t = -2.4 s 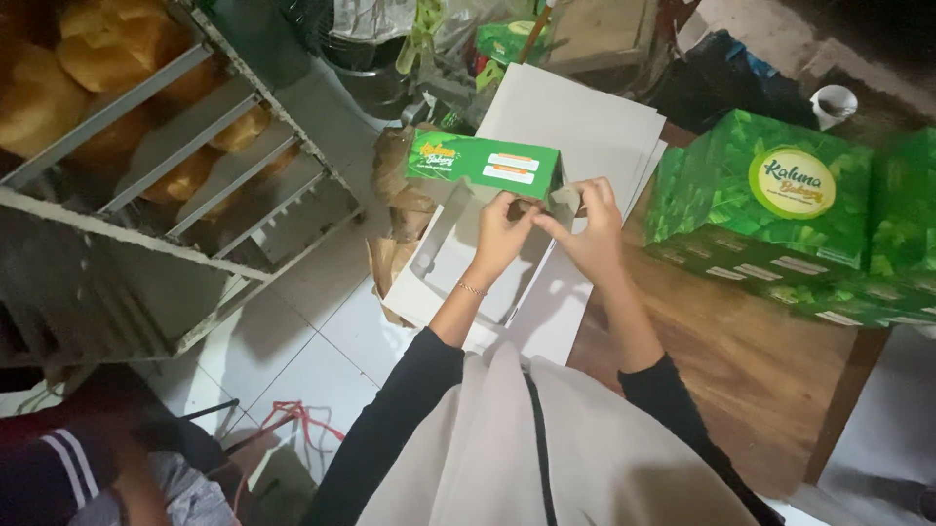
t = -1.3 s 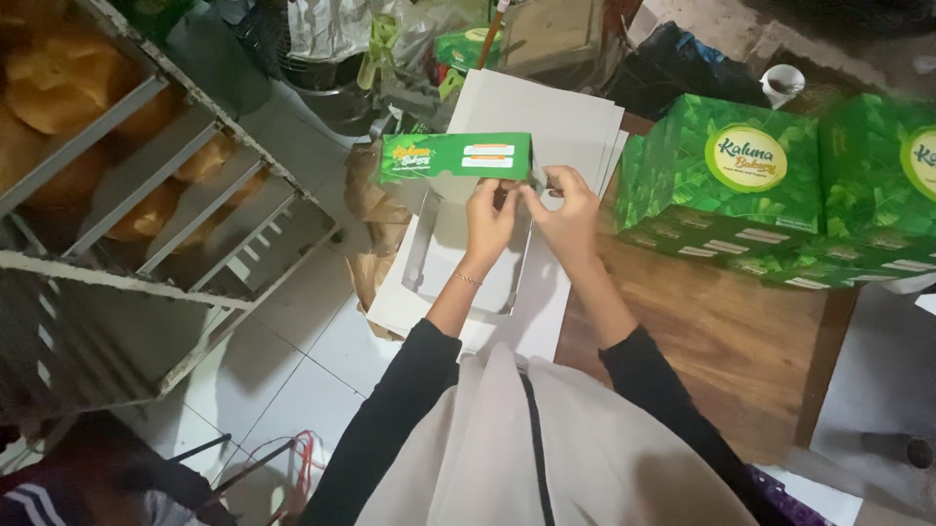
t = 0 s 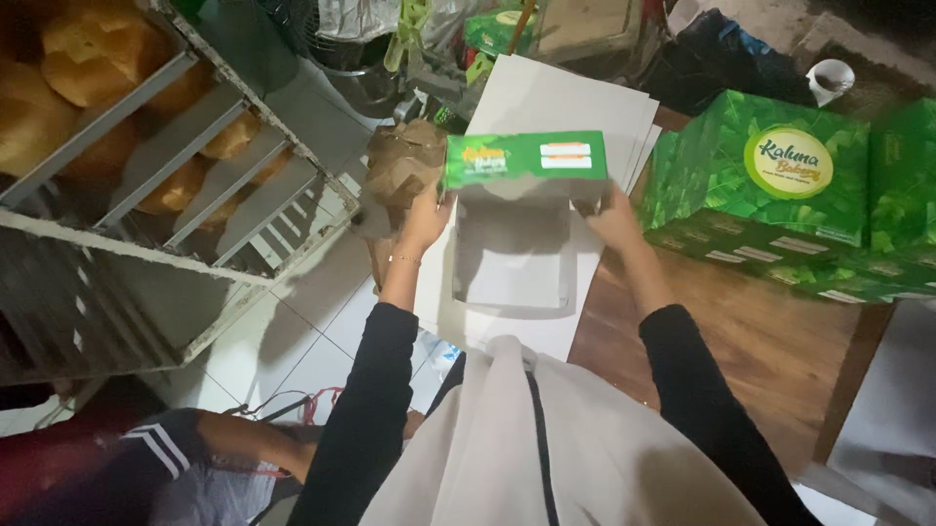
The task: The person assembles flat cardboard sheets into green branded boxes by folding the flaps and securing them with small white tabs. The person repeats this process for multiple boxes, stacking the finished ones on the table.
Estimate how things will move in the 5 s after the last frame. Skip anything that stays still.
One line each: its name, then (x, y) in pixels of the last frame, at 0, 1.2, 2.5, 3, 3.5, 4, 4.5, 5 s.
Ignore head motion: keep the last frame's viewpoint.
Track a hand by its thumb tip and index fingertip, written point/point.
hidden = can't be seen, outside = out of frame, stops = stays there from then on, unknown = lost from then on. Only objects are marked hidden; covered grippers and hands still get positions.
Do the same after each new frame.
green Kaluna Bakery box: (519, 219) (511, 265) (514, 268) (513, 268) (509, 266) (511, 265) (512, 256) (523, 245)
left hand: (448, 198)/(452, 180) (473, 269)/(446, 256) (470, 274)/(455, 259) (469, 283)/(453, 261) (468, 292)/(447, 283) (489, 304)/(453, 286) (466, 294)/(451, 290) (450, 272)/(449, 268)
right hand: (584, 221)/(596, 174) (564, 274)/(575, 264) (565, 281)/(575, 268) (563, 290)/(571, 271) (558, 291)/(569, 274) (547, 293)/(570, 269) (550, 297)/(553, 274) (562, 283)/(573, 268)

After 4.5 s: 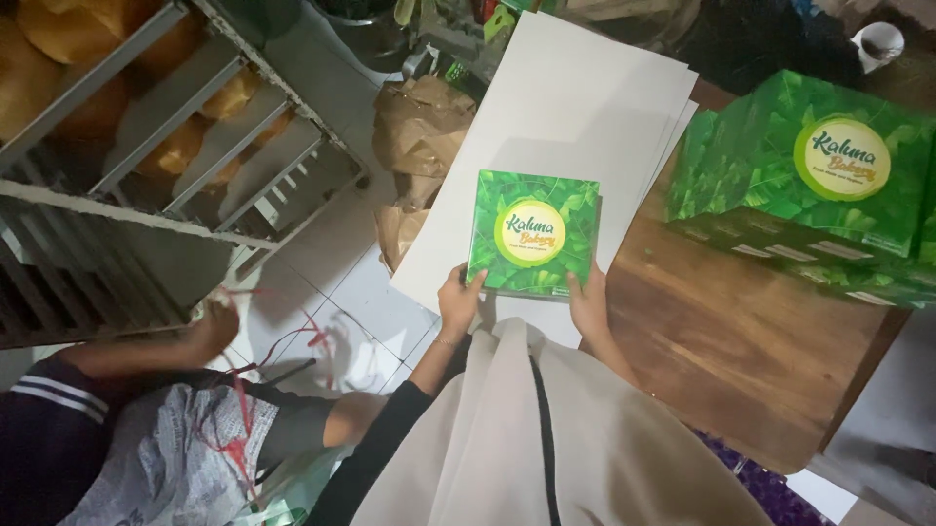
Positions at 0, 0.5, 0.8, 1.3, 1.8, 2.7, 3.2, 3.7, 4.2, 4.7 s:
green Kaluna Bakery box: (534, 234) (545, 221) (558, 203) (570, 190) (570, 198) (563, 209) (612, 175) (833, 144) (857, 150) (854, 150)
left hand: (485, 272)/(468, 266) (469, 248)/(467, 244) (481, 232)/(484, 230) (484, 229)/(492, 221) (490, 238)/(489, 240) (482, 225)/(497, 236) (565, 207)/(544, 187) (790, 188)/(733, 147) (820, 176)/(774, 152) (830, 177)/(769, 153)
right hand: (572, 278)/(576, 253) (584, 263)/(597, 247) (597, 254)/(607, 237) (611, 243)/(621, 226) (616, 250)/(627, 233) (620, 253)/(636, 239) (661, 260)/(720, 222) (933, 250)/outside (935, 243)/outside (905, 248)/outside

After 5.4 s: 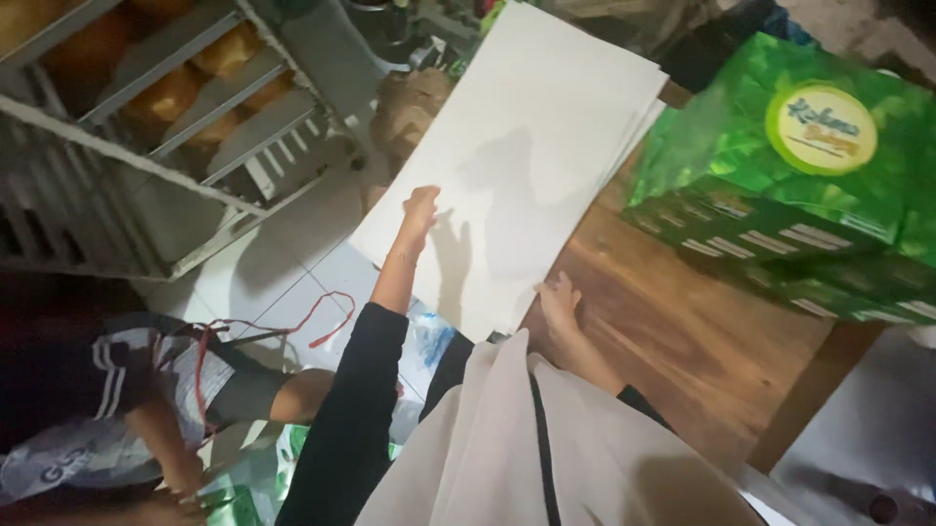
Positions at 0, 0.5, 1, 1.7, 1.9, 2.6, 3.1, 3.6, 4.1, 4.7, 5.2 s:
flat cardboard box blank, white with green printed side: (515, 172) (498, 178) (467, 170) (446, 157) (442, 157) (442, 169) (440, 166) (424, 172) (442, 163) (441, 157) (431, 148)
left hand: (438, 185)/(427, 187) (383, 231)/(375, 222) (372, 234)/(371, 231) (354, 223)/(353, 217) (364, 218)/(363, 214) (381, 247)/(371, 229) (369, 248)/(359, 226) (382, 270)/(375, 232) (416, 278)/(412, 247) (404, 269)/(426, 237) (403, 266)/(403, 230)
right hand: (536, 285)/(561, 274) (519, 295)/(552, 289) (508, 297)/(546, 284) (519, 282)/(535, 275) (519, 278)/(537, 272) (495, 302)/(533, 285) (511, 302)/(540, 304) (497, 304)/(526, 305) (502, 294)/(523, 289) (503, 293)/(532, 287) (459, 296)/(493, 281)

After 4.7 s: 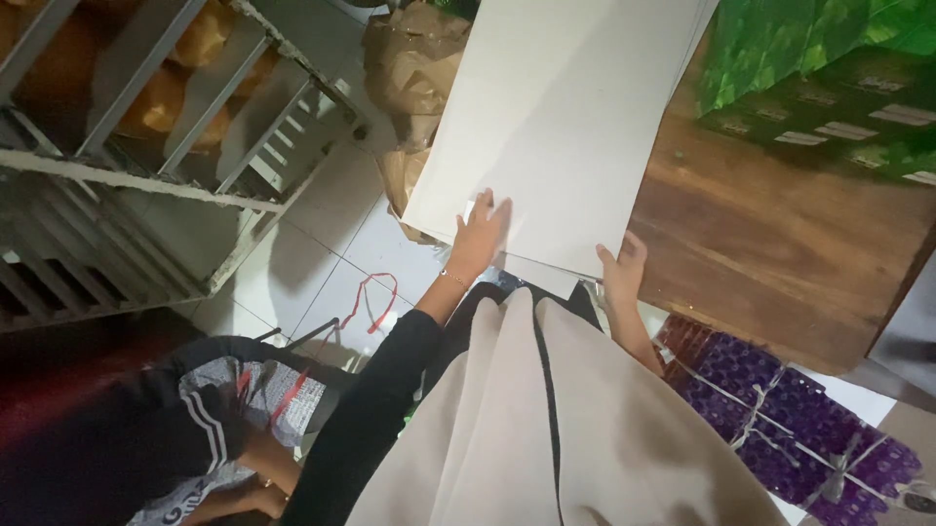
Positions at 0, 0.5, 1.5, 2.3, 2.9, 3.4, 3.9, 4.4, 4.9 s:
flat cardboard box blank, white with green printed side: (559, 105) (557, 96) (555, 95) (550, 112) (552, 110) (553, 106) (548, 105) (538, 108) (538, 102)
left hand: (489, 241)/(507, 202) (487, 237)/(481, 200) (482, 239)/(478, 199) (459, 181)/(439, 171) (457, 176)/(450, 157) (469, 141)/(465, 124) (456, 93)/(452, 93) (443, 99)/(437, 112) (460, 122)/(453, 125)
right hand: (598, 247)/(626, 234) (557, 258)/(587, 235) (539, 282)/(547, 249) (595, 206)/(627, 192) (595, 162)/(599, 168) (579, 199)/(588, 158) (584, 195)/(590, 169) (586, 186)/(593, 162) (602, 163)/(622, 130)

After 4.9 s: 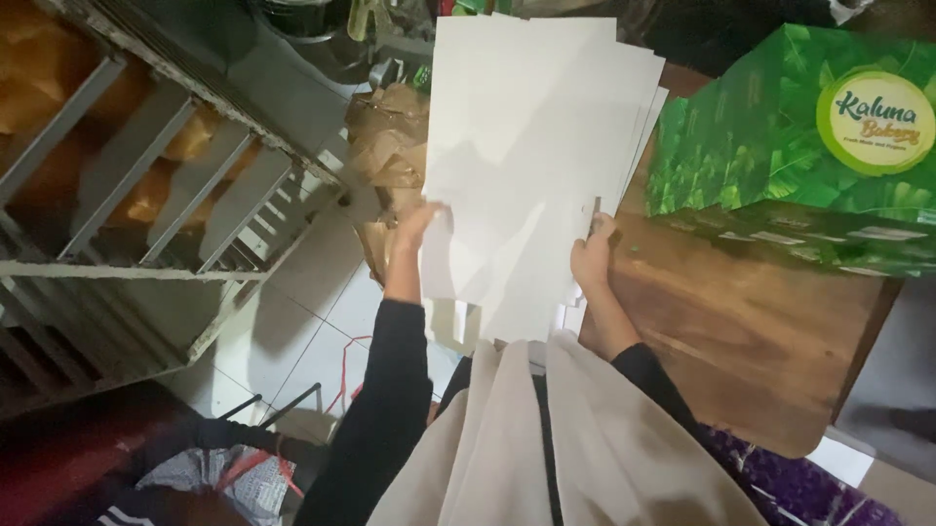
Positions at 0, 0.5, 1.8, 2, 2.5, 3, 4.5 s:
flat cardboard box blank, white with green printed side: (518, 184) (520, 192) (527, 185) (520, 191) (523, 205) (520, 206) (516, 187)
left hand: (444, 200)/(437, 200) (491, 236)/(467, 200) (506, 239)/(489, 205) (516, 246)/(488, 212) (473, 206)/(453, 207) (448, 211)/(431, 205) (517, 226)/(494, 204)
right hand: (580, 241)/(598, 213) (547, 226)/(568, 205) (540, 230)/(557, 203) (532, 238)/(550, 208) (603, 200)/(585, 210) (576, 202)/(609, 186) (550, 226)/(553, 189)

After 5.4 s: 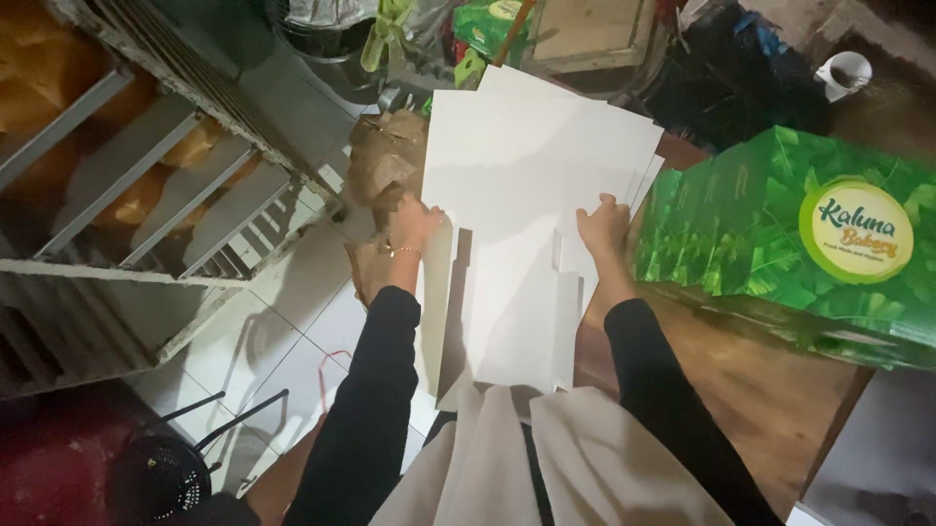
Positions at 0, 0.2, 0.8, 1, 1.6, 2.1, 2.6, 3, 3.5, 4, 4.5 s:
flat cardboard box blank, white with green printed side: (513, 234) (510, 227) (513, 228) (516, 231) (521, 234) (516, 237) (521, 232) (518, 226) (512, 227) (509, 227) (514, 278)
left hand: (438, 208)/(415, 198) (438, 204)/(416, 191) (459, 198)/(447, 150) (485, 195)/(470, 155) (487, 201)/(477, 173) (485, 206)/(474, 176) (490, 205)/(478, 173) (491, 207)/(479, 171) (490, 208)/(480, 171) (486, 208)/(481, 176) (449, 305)/(435, 290)
right hand: (581, 211)/(602, 200) (574, 203)/(604, 188) (570, 201)/(578, 153) (556, 199)/(569, 152) (583, 151)/(595, 157) (595, 128)/(592, 121) (588, 169)/(591, 156) (543, 171)/(568, 144) (511, 170)/(541, 154) (537, 162)/(552, 146) (571, 282)/(566, 268)

